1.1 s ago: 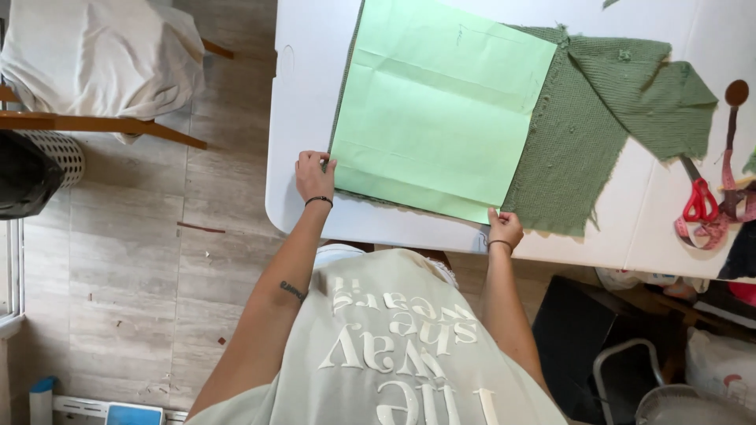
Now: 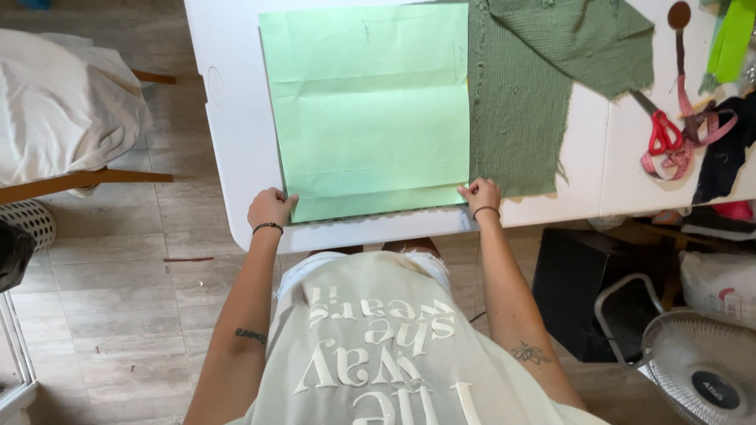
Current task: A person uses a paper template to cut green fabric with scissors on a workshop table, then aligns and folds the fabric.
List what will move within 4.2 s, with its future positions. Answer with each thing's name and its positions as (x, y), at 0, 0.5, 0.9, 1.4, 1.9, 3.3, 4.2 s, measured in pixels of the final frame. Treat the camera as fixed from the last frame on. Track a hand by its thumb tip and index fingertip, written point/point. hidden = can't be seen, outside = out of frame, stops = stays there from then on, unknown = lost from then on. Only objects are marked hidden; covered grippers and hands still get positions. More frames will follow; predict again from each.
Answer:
light green paper template: (369, 112) (383, 107) (383, 110) (365, 112) stops
red-handled scissors: (659, 123) (659, 123) (659, 123) (659, 123) (659, 123) (659, 123) (663, 101)
left hand: (300, 197)/(285, 204) (341, 97)/(299, 68) (341, 103)/(300, 71) (341, 104)/(302, 72) (354, 107)/(327, 78) (411, 199)/(375, 178) (423, 192)/(403, 173)
right hand: (458, 188)/(471, 192) (461, 195)/(475, 198) (461, 199)/(475, 200) (458, 196)/(474, 187) (461, 189)/(459, 160) (655, 148)/(670, 136) (663, 119)/(676, 108)

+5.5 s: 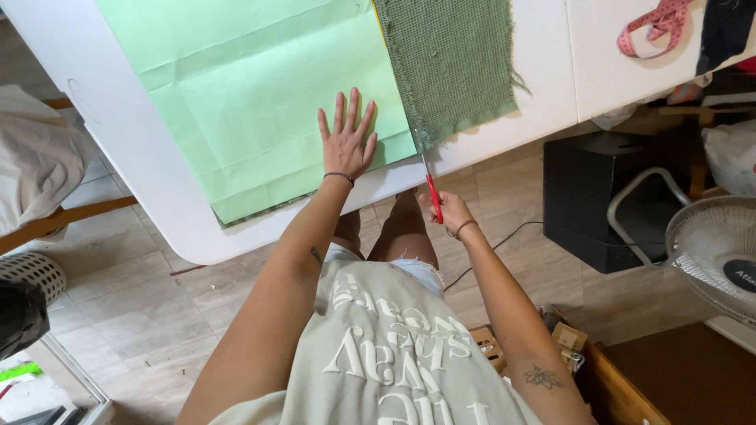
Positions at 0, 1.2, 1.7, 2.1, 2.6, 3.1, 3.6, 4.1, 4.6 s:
red-handled scissors: (430, 185) (434, 176) (431, 173) (432, 173) (432, 170) (431, 165) (428, 161) (426, 148) (425, 137)
left hand: (376, 133)/(376, 102) (378, 121)/(373, 84) stops
right hand: (424, 203)/(428, 204) (429, 198)/(428, 195) (435, 197)/(426, 197) (417, 186)/(429, 198) (415, 182)/(428, 196) (416, 175)/(429, 190) (414, 172)/(428, 187) (410, 162)/(424, 179) (408, 152)/(424, 170)

